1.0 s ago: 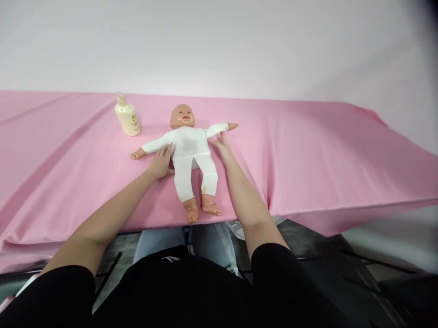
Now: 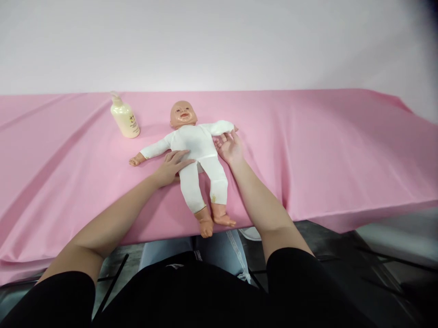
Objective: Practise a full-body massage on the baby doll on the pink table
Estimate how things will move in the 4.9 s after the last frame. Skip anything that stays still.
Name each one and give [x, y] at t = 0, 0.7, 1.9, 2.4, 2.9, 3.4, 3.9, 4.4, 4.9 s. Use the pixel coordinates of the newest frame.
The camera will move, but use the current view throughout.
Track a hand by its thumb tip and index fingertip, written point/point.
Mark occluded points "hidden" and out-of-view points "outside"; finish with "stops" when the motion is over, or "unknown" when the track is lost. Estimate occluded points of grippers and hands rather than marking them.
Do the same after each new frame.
left hand: [183, 174]/[193, 162] [187, 170]/[190, 164] [187, 169]/[188, 163] [188, 169]/[186, 164] [185, 164]/[184, 162] [187, 167]/[187, 162] [186, 168]/[185, 164] stops
right hand: [232, 127]/[225, 131] [207, 142]/[212, 127] [227, 131]/[231, 123] [226, 134]/[221, 121] [199, 161]/[192, 143] unknown

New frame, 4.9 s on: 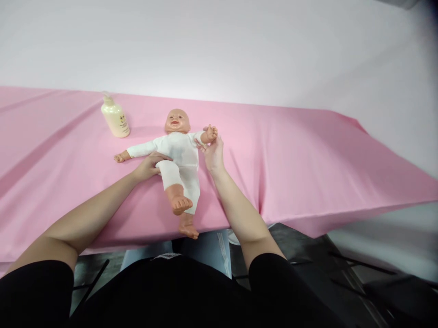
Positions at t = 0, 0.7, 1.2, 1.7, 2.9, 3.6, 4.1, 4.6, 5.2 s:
right hand: [217, 132]/[206, 127] [192, 151]/[190, 141] [194, 153]/[191, 141] unknown

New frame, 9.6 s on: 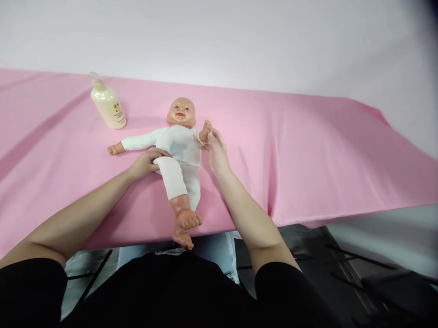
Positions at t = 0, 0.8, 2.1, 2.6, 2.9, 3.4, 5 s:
right hand: [209, 132]/[202, 126] [185, 155]/[180, 141] unknown

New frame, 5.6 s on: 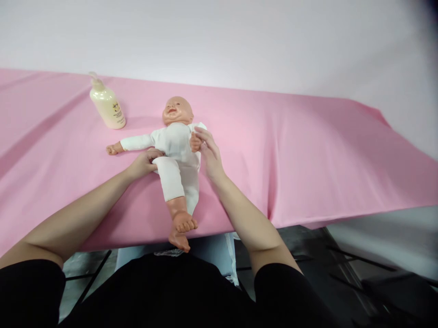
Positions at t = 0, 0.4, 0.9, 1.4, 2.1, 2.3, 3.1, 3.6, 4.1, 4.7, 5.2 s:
right hand: [201, 143]/[192, 133] [218, 133]/[207, 124] [189, 155]/[183, 142] [194, 149]/[191, 133] [194, 149]/[194, 131] [188, 156]/[183, 141] [211, 135]/[214, 124] [196, 149]/[208, 125] [183, 161]/[185, 137] [227, 133]/[231, 131] [195, 150]/[197, 129]

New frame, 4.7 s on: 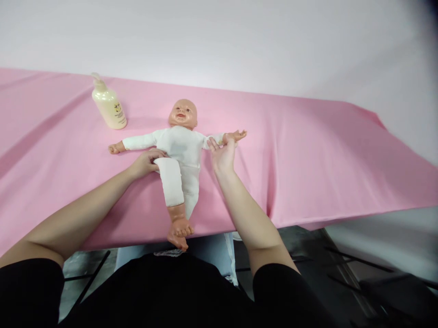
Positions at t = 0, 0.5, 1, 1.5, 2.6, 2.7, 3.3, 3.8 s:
right hand: [227, 134]/[231, 132] [196, 150]/[198, 130] [189, 158]/[193, 131] [229, 136]/[227, 134] [203, 143]/[202, 126] [219, 135]/[213, 123] [231, 131]/[217, 126] [186, 159]/[182, 140]

